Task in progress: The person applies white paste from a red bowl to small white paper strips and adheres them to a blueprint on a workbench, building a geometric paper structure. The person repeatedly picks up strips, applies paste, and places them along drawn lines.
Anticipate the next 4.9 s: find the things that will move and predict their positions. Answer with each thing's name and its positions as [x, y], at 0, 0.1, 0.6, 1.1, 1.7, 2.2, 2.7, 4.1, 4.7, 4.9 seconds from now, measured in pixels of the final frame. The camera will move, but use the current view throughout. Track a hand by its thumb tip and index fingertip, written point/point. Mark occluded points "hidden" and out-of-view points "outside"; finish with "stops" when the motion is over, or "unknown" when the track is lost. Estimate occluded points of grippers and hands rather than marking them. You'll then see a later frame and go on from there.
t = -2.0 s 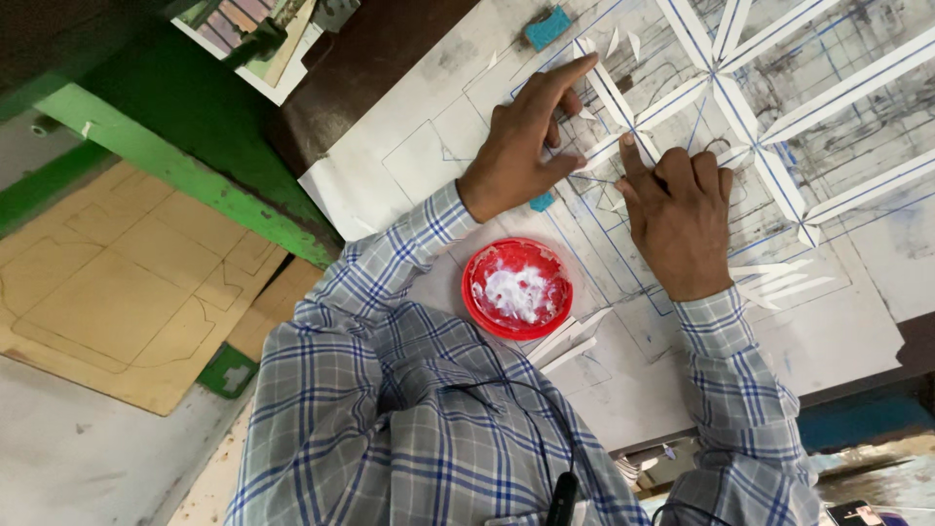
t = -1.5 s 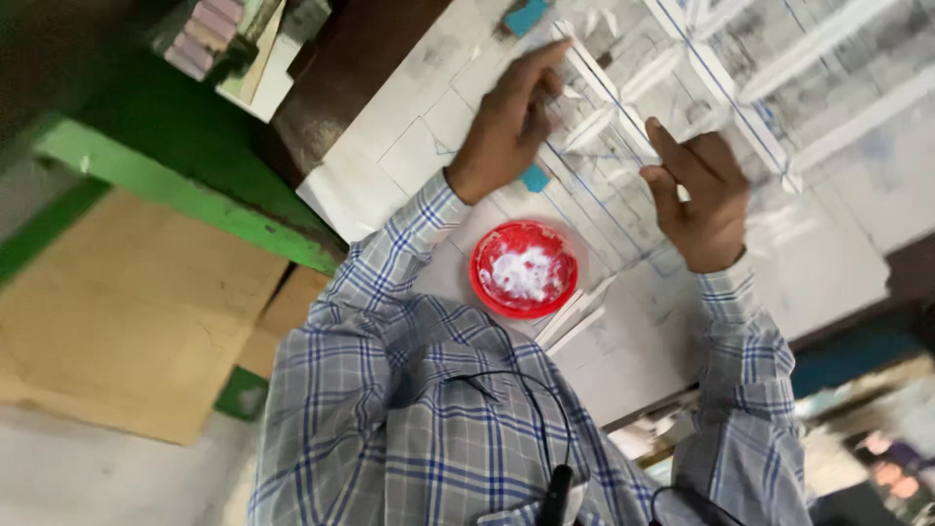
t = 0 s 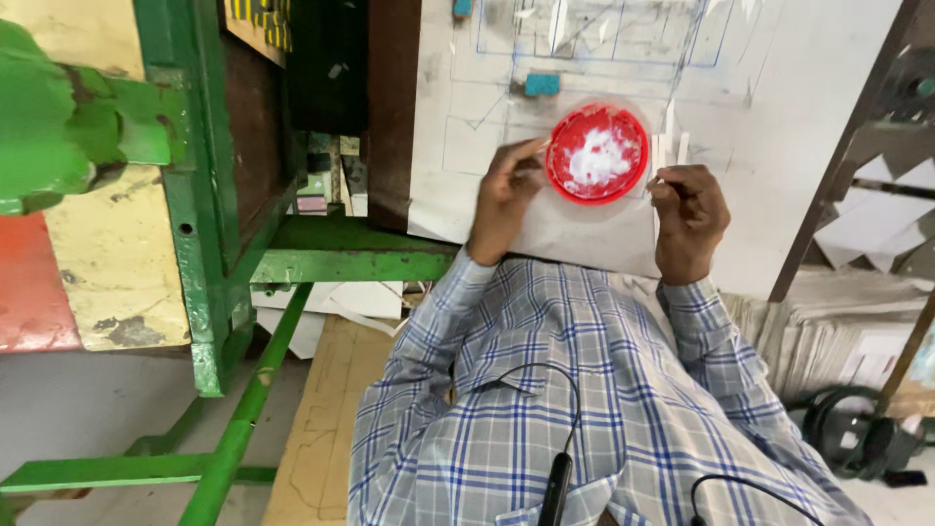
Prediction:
short white paper strip: [653, 183] [648, 202] [643, 201] [616, 261] [612, 275] [625, 250] [604, 212] [622, 26] stops
left hand: [543, 174]/[538, 138] [564, 187]/[553, 141] [585, 226]/[581, 174] [636, 262]/[632, 237] [643, 270]/[648, 252] [610, 268]/[622, 258] [596, 213]/[584, 184] outside outside outside
right hand: [662, 182]/[674, 171] [667, 189]/[677, 184] [680, 200]/[688, 198] [634, 235]/[647, 238] [638, 242]/[655, 232] [642, 224]/[643, 231] [620, 197]/[626, 193] [650, 64]/[635, 41] [635, 64]/[629, 32] [634, 67]/[628, 33]

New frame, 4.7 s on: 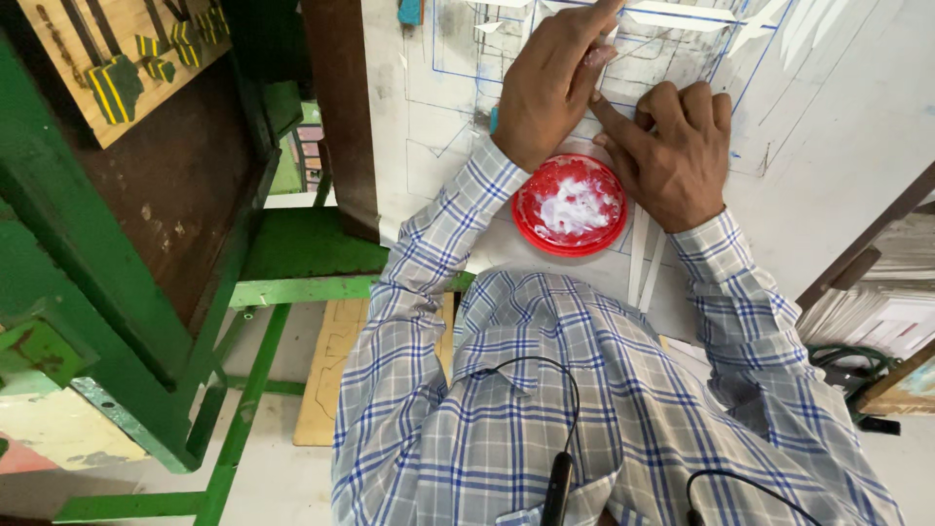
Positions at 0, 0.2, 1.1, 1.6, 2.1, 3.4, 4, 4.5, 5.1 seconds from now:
short white paper strip: [600, 76] [599, 76] [596, 74] [600, 59] [602, 54] [605, 42] stops
pointed white paper strip: hidden hidden hidden hidden hidden [736, 144] [601, 282] [603, 294] [531, 418]
left hand: [610, 51]/outside [613, 48]/outside [608, 46]/outside [579, 44]/outside [567, 50]/outside [430, 229]/[413, 186] [508, 268]/[496, 232] [544, 294]/[533, 258] [567, 421]/[553, 430]
right hand: [604, 141]/[598, 103] [603, 142]/[598, 102] [603, 141]/[597, 99] [596, 155]/[589, 112] [601, 152]/[588, 127] [724, 147]/[748, 157] [646, 292]/[660, 288] [641, 301]/[650, 304] [559, 414]/[573, 387]

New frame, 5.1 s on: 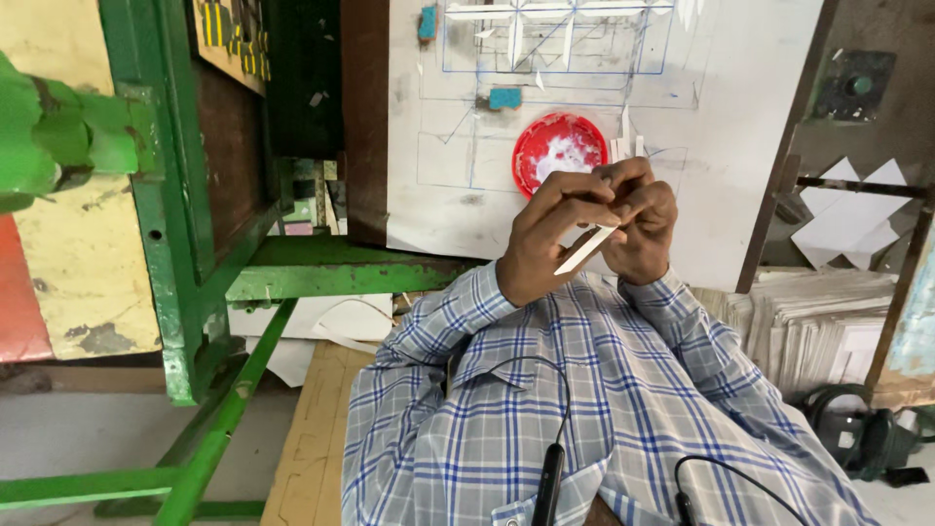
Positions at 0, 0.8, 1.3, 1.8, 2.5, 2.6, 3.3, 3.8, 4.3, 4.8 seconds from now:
pointed white paper strip: [586, 248] [617, 217] [620, 209] [581, 212] [577, 126] [569, 110] [557, 8] stops
left hand: [623, 234]/[616, 215] [591, 244]/[577, 235] [603, 230]/[570, 213] [576, 215]/[586, 201] [557, 140]/[547, 94] [542, 125]/[531, 80] [534, 38]/outside [524, 30]/outside [535, 24]/outside [536, 26]/outside
right hand: [613, 233]/[619, 210] [651, 199]/[649, 168] [612, 213]/[605, 211] [596, 197]/[597, 192] [595, 140]/[592, 127] [598, 114]/[594, 104] [579, 46]/[574, 8] stops

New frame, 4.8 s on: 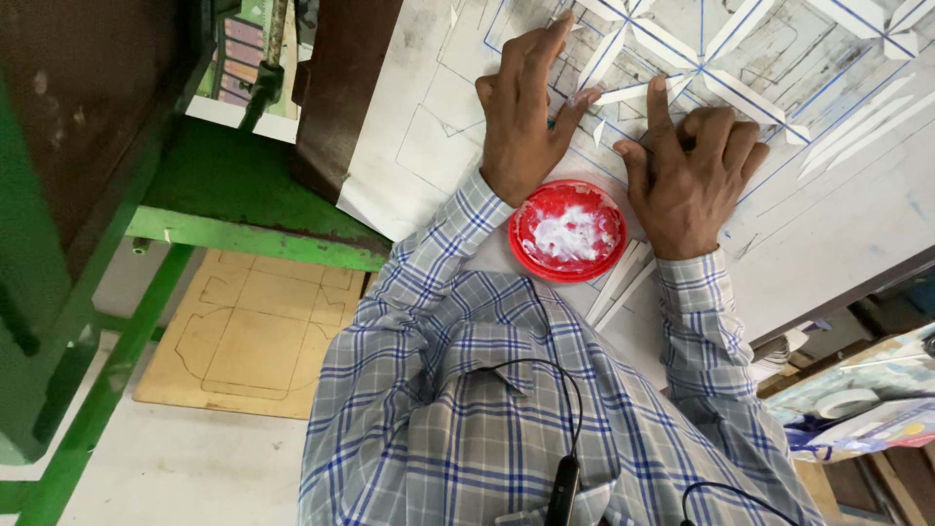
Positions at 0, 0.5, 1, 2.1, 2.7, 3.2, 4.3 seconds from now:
pointed white paper strip: [633, 92] [632, 95] [630, 108] [559, 214] stops
short white paper strip: [622, 286] [622, 286] [622, 286] [622, 286] [622, 328] [516, 386] [491, 410]
left hand: [596, 95]/[561, 21] [583, 97]/[561, 19] [582, 100]/[561, 26] [462, 221]/[448, 170] [463, 294]/[456, 245] [506, 383]/[517, 348] [509, 444]/[515, 428]
right hand: [623, 150]/[661, 91] [624, 148]/[660, 92] [621, 150]/[658, 93] [655, 302]/[638, 276] [609, 323]/[617, 326] [535, 393]/[547, 396] [517, 418]/[525, 414]

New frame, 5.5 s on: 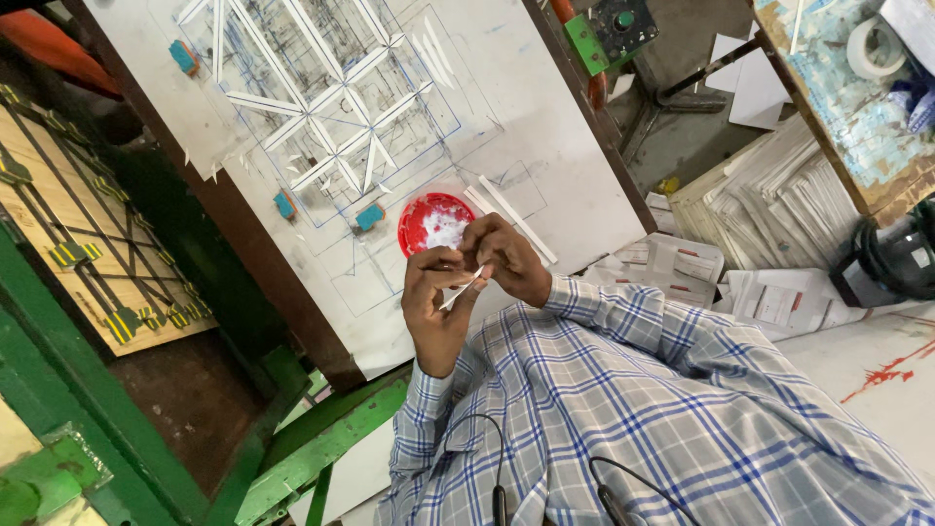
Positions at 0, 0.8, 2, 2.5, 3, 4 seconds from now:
short white paper strip: [463, 288] [448, 267] [391, 125] [394, 123] stops
left hand: [485, 279]/[467, 272] [429, 286]/[400, 284] [369, 100]/[326, 67] [362, 93]/[327, 90] [369, 96]/[326, 81] [369, 101]/[311, 65]
right hand: [477, 272]/[480, 253] [462, 256]/[469, 250] [385, 129]/[384, 110] stops

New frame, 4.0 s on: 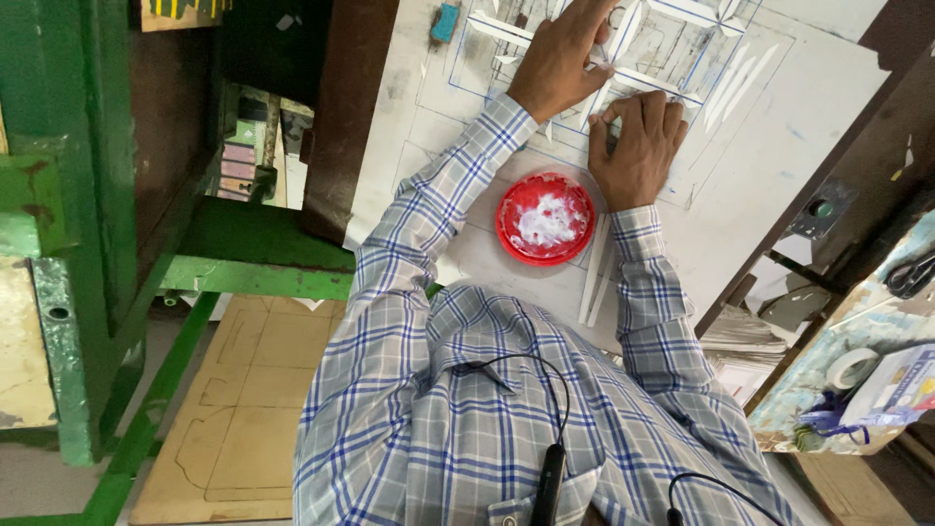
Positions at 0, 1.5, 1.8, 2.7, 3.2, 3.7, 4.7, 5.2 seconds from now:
short white paper strip: [599, 99] [584, 135] stops
pointed white paper strip: hidden [715, 97] [715, 97] [579, 327] [575, 324] [533, 378] [569, 351] [563, 329]
left hand: [610, 69]/outside [601, 80]/[599, 6] [486, 205]/[471, 151] [517, 287]/[534, 258] [515, 300]/[519, 263] [556, 376]/[571, 373] [542, 370]/[542, 369] [545, 345]/[530, 335]
right hand: [595, 117]/[615, 118] [653, 135]/[661, 126] [713, 170]/[706, 142] [627, 322]/[644, 321] [619, 318]/[626, 321] [580, 343]/[596, 340] [625, 358]/[630, 323] [567, 339]/[559, 332]

